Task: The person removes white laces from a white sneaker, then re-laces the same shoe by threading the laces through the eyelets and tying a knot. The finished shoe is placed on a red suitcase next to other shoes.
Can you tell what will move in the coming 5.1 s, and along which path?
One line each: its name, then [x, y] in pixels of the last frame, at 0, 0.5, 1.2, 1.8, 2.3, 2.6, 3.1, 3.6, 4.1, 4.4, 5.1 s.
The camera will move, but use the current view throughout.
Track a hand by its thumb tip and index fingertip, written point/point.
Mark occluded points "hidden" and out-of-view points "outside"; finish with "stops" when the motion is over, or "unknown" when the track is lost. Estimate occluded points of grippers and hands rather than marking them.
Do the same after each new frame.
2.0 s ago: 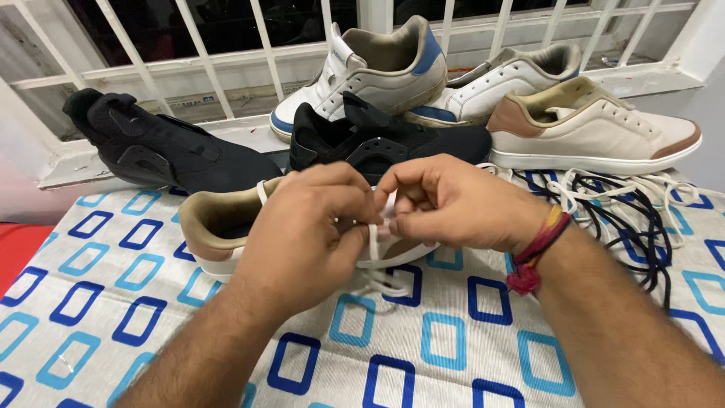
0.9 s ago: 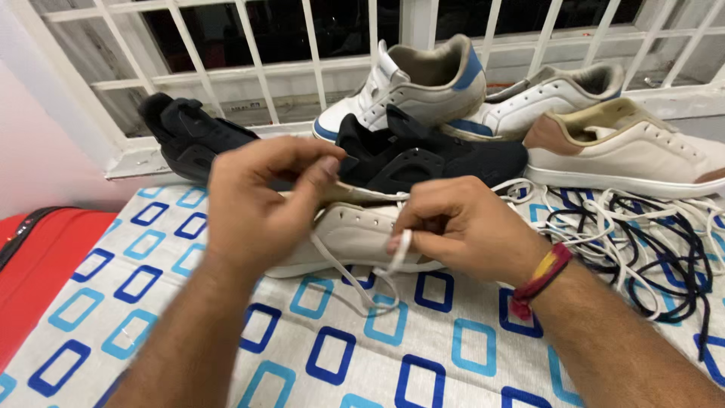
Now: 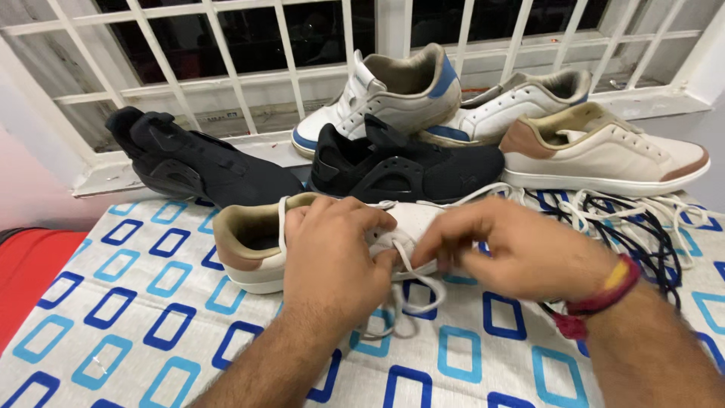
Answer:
white shoelace: [410, 289] [390, 302] [392, 301] [382, 305] [419, 283] [395, 323] [402, 336] [404, 344] [409, 339] [406, 340] [423, 346]
left hand: [391, 258]/[391, 226] [380, 255]/[394, 230] [378, 249]/[392, 229] [380, 247]/[392, 229] [383, 250]/[389, 222] [383, 251]/[384, 212] [382, 253]/[383, 206] [380, 252]/[383, 210] [383, 253]/[382, 216] [383, 253]/[372, 226] [383, 251]/[370, 227]
right hand: [460, 264]/[416, 266] [398, 256]/[410, 253] [388, 252]/[401, 247] [395, 259]/[405, 261] [440, 320]/[458, 311] [401, 263]/[411, 263] [395, 268]/[419, 261] [400, 274]/[436, 275] [421, 302]/[460, 299] [410, 263]/[425, 266] [420, 303]/[434, 299]

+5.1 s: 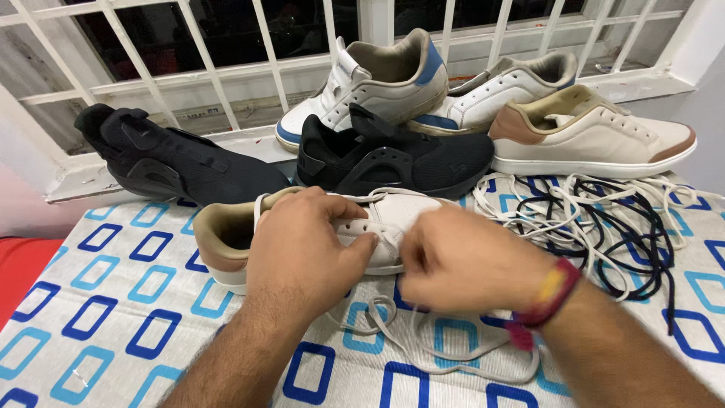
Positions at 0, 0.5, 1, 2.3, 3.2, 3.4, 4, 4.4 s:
cream sneaker with brown trim: [324, 238] [322, 237] [319, 237] [321, 237] [324, 236] [326, 237] [339, 237] [339, 237]
white shoelace: [413, 334] [407, 333] [404, 338] [419, 337] [448, 335] [473, 335] [430, 356] [397, 342]
left hand: [370, 240]/[356, 216] [369, 241]/[357, 215] [367, 241]/[353, 216] [372, 239]/[356, 215] [374, 241]/[356, 216] [374, 242]/[356, 215] [269, 190]/[254, 189] [361, 203]/[353, 197]
right hand: [409, 290]/[424, 286] [393, 257]/[408, 259] [392, 248]/[403, 248] [395, 261]/[411, 263] [435, 290]/[458, 291] [480, 259]/[519, 275] [390, 263]/[408, 264] [403, 353]/[395, 334]

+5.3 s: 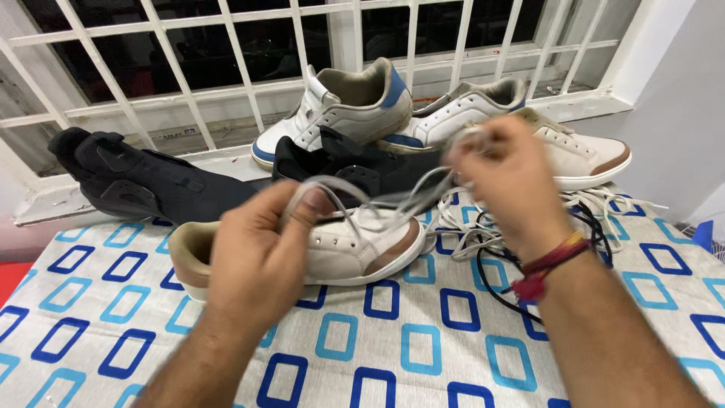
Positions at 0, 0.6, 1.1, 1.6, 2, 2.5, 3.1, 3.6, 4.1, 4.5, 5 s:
cream sneaker with brown trim: [317, 252] [317, 252] [309, 255] [298, 254] [283, 263] [237, 282] [234, 279] [239, 285] stops
white shoelace: [413, 193] [436, 184] [626, 219] stops
left hand: [318, 195]/[331, 214] [345, 219]/[347, 201] [341, 235]/[339, 220] [267, 252]/[248, 239] [218, 285]/[184, 286] [110, 284]/[131, 245] [121, 251]/[135, 235] [425, 231]/[434, 207] [444, 238]/[446, 216] [445, 245]/[454, 228] [441, 249]/[450, 233]
right hand: [453, 154]/[467, 139] [470, 138]/[457, 121] [507, 196]/[482, 152] [362, 295]/[356, 208] [350, 305]/[351, 220] [299, 333]/[307, 240] [303, 307]/[306, 236] [475, 187]/[491, 150] [573, 146]/[619, 103] [544, 168]/[584, 133] [564, 175]/[606, 125]

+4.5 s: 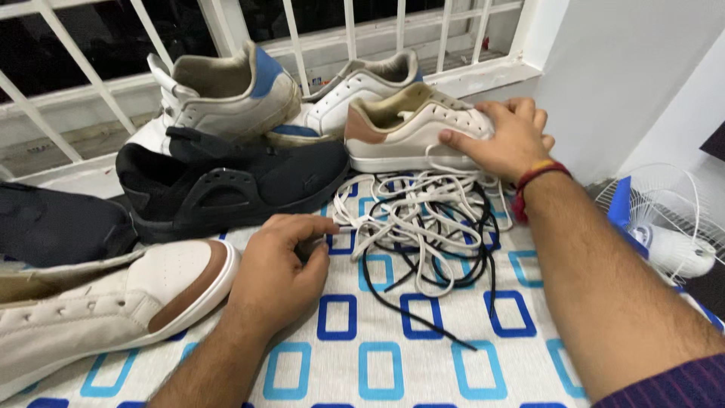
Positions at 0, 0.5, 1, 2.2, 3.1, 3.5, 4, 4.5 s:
cream sneaker with brown trim: [428, 136] [429, 136] [438, 143] [312, 336] [344, 331] stops
left hand: [320, 246]/[332, 226] [318, 251]/[331, 230] [317, 243]/[329, 226] [256, 261]/[259, 239] outside/[73, 122] [247, 88]/[264, 59] [334, 116]/[332, 86] [228, 295]/[234, 229]
right hand: [438, 148]/[479, 107] [456, 154]/[498, 96] [463, 160]/[507, 126] [402, 260]/[411, 276] [587, 289]/[609, 243] [620, 276]/[637, 236] [625, 268]/[641, 233] [583, 251]/[595, 218]

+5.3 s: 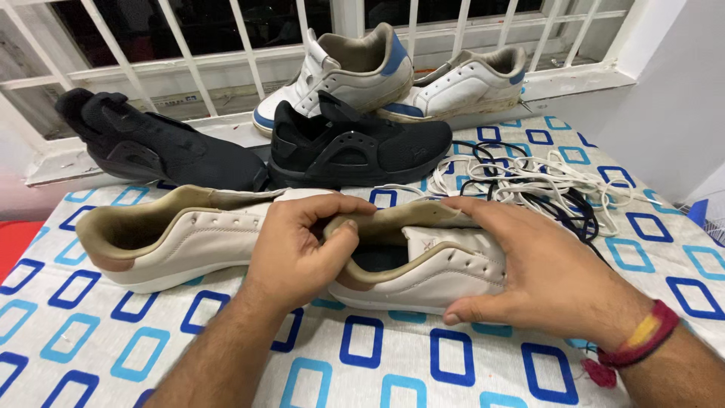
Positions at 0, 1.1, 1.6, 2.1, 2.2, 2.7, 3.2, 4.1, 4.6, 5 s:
cream sneaker with brown trim: [198, 236] [198, 236] [203, 240] [221, 235] [221, 237] [137, 230] [161, 233] [38, 234] outside outside
cream sneaker with brown trim: [442, 266] [277, 294] [217, 319] [229, 317] [230, 317] [125, 310] [148, 315] outside outside outside
left hand: [348, 231]/[369, 213] [134, 245]/[150, 238] [92, 315]/[55, 256] [67, 308]/[93, 278] [55, 311]/[84, 283] outside outside outside outside outside
right hand: [450, 315]/[450, 204] [282, 354]/[275, 240] [245, 318]/[241, 206] [326, 338]/[298, 206] [317, 334]/[289, 212] [192, 343]/[208, 228] [230, 266]/[222, 201] [80, 281]/[34, 216] [13, 275]/outside [25, 305]/outside

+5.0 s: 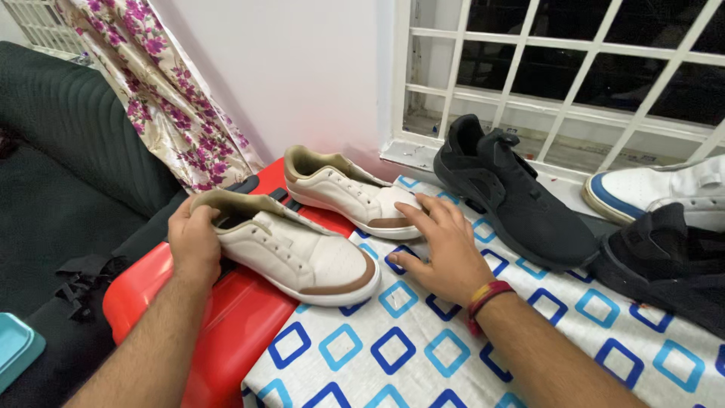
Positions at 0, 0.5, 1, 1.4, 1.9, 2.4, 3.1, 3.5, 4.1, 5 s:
cream sneaker with brown trim: [351, 198] [365, 203] stops
cream sneaker with brown trim: [283, 252] [313, 255] stops
white shoelace: hidden hidden hidden outside outside outside outside outside [674, 324] [617, 267]
left hand: [211, 211]/[222, 197] [311, 209]/[287, 168] [694, 394]/[699, 357] outside outside outside [690, 283]/[693, 285] [591, 283]/[602, 247] [547, 251]/[543, 226] [497, 218]/[500, 220]
right hand: [392, 263]/[398, 210] [456, 270]/[469, 209] outside outside outside outside outside outside outside outside

